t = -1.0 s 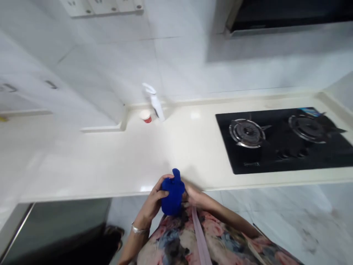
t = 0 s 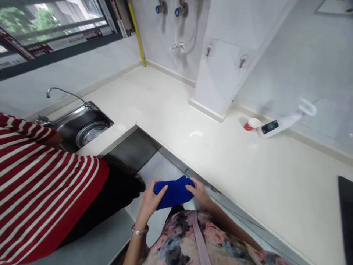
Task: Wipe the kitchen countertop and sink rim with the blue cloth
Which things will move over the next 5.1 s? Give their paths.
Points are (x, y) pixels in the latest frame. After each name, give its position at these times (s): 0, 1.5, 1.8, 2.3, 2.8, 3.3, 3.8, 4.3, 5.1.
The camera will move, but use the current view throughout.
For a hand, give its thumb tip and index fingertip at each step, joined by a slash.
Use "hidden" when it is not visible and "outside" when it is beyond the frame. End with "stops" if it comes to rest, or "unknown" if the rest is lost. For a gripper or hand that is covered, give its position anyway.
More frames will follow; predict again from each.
blue cloth: (174, 192) (161, 124) (173, 112) (190, 94) (164, 90) (158, 115) (180, 100) (187, 92) (155, 117)
left hand: (168, 186)/(163, 184) (149, 100)/(148, 96) (147, 96)/(145, 93) stops
right hand: (186, 185)/(186, 183) (152, 128)/(155, 123) (166, 115)/(168, 111) (182, 94)/(188, 92) (158, 94)/(157, 91) (152, 120)/(150, 116) (173, 103)/(174, 100) (180, 92)/(183, 90) (147, 122)/(149, 115)

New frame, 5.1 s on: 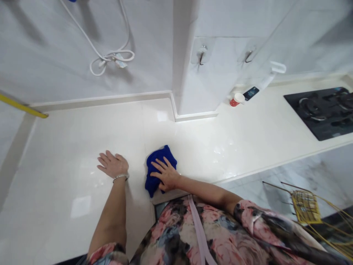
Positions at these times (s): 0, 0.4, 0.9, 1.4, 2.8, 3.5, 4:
blue cloth: (160, 169) (177, 168) (176, 134) (167, 156) (116, 138) (146, 172) (117, 159)
left hand: (117, 155)/(106, 152) (118, 155)/(107, 151) (118, 155)/(108, 152) (118, 156)/(108, 152) (113, 159)/(102, 158) (157, 167)/(149, 158) (122, 153)/(116, 145)
right hand: (159, 184)/(150, 174) (177, 181)/(169, 174) (173, 142)/(169, 135) (164, 171)/(158, 160) (115, 152)/(107, 147) (170, 166)/(165, 164) (171, 170)/(166, 174)

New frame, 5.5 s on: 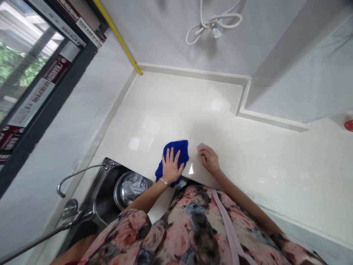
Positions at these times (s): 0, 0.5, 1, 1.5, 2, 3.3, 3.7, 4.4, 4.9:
blue cloth: (173, 160) (194, 134) (209, 105) (210, 93) (213, 94) (183, 140) (162, 126) (191, 111) (202, 136)
left hand: (182, 164)/(179, 151) (202, 136)/(204, 126) (219, 105)/(220, 97) (219, 88)/(222, 84) (223, 89)/(224, 83) (188, 144)/(196, 145) (170, 126)/(176, 121) (198, 111)/(204, 106) (208, 140)/(216, 137)

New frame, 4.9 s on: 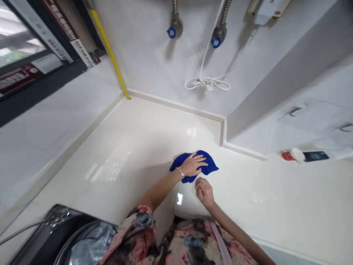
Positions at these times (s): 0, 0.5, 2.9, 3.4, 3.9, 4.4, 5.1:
blue cloth: (194, 165) (184, 142) (106, 137) (91, 170) (140, 175) (191, 168) (220, 156)
left hand: (200, 169)/(207, 166) (191, 141)/(195, 137) (110, 129)/(103, 126) (93, 158)/(77, 161) (153, 179)/(150, 161) (201, 171)/(203, 160) (231, 159)/(235, 152)

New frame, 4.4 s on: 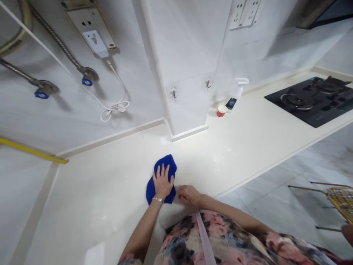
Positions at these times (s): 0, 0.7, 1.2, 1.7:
blue cloth: (162, 180) (180, 151) (178, 153) (201, 156)
left hand: (171, 176)/(169, 165) (189, 147)/(189, 139) (183, 147)/(181, 143) (202, 146)/(198, 144)
right hand: (181, 196)/(179, 200) (197, 197)/(193, 199) (203, 196)/(200, 198) (238, 205)/(235, 204)

